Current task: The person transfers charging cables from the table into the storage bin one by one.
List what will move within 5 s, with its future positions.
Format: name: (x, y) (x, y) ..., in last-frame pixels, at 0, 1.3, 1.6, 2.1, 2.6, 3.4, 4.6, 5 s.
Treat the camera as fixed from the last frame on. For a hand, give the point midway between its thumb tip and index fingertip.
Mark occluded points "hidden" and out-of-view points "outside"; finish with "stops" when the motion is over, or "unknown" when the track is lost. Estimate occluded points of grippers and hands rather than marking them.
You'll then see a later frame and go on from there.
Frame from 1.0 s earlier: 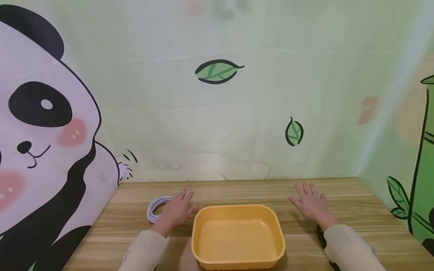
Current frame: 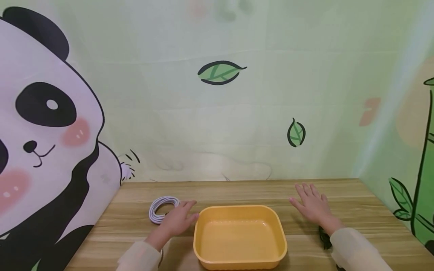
left hand: (197, 202) (200, 211) (199, 213) stops

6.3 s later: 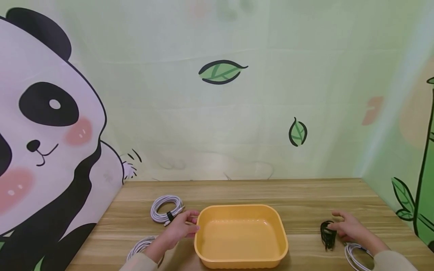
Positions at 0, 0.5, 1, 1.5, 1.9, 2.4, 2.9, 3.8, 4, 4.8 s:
coiled black charging cable: (328, 235) (328, 235) (328, 235) (328, 235) (328, 235) (328, 235) (327, 234) (326, 227) (323, 224) (309, 216)
right hand: (319, 212) (321, 216) (320, 217) (320, 219) (319, 219) (320, 220) (320, 219) (318, 213) (316, 211) (302, 203)

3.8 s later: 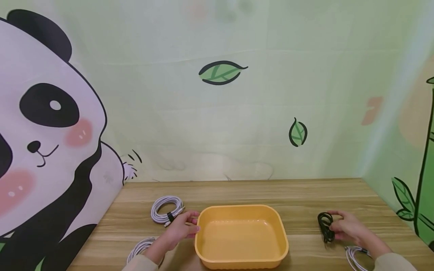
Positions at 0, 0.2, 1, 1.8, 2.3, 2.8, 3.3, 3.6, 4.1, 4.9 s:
coiled black charging cable: (326, 227) (323, 224) (309, 216) (293, 215) (284, 217) (277, 218) (268, 219) (262, 221) (255, 224) (244, 230)
right hand: (319, 214) (316, 211) (302, 203) (287, 201) (278, 202) (271, 204) (262, 204) (257, 206) (251, 209) (241, 214)

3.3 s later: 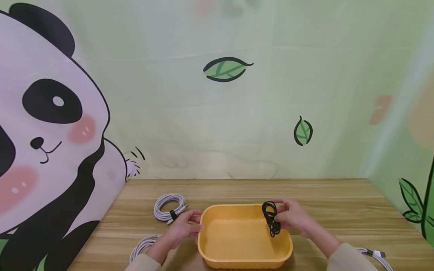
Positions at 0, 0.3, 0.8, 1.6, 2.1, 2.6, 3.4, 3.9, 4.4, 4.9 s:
coiled black charging cable: (271, 218) (266, 221) (258, 224) (247, 230) (240, 233) (236, 234) (227, 237) (222, 239) (217, 239) (214, 240)
right hand: (266, 204) (261, 206) (254, 209) (244, 214) (237, 217) (233, 218) (225, 221) (220, 223) (217, 224) (213, 225)

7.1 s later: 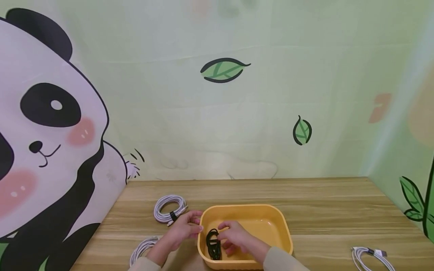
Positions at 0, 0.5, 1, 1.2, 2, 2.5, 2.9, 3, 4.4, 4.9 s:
right hand: (215, 227) (220, 224) (222, 222) (223, 221) (231, 212) (242, 208) (248, 208) (249, 208) (271, 200) (280, 199)

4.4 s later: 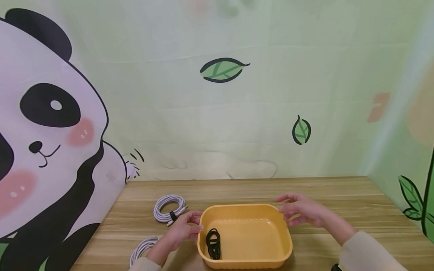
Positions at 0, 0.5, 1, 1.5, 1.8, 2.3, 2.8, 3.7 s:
right hand: (271, 200) (279, 198) (290, 201) (298, 205) (302, 207) (310, 209) (319, 211) (333, 217)

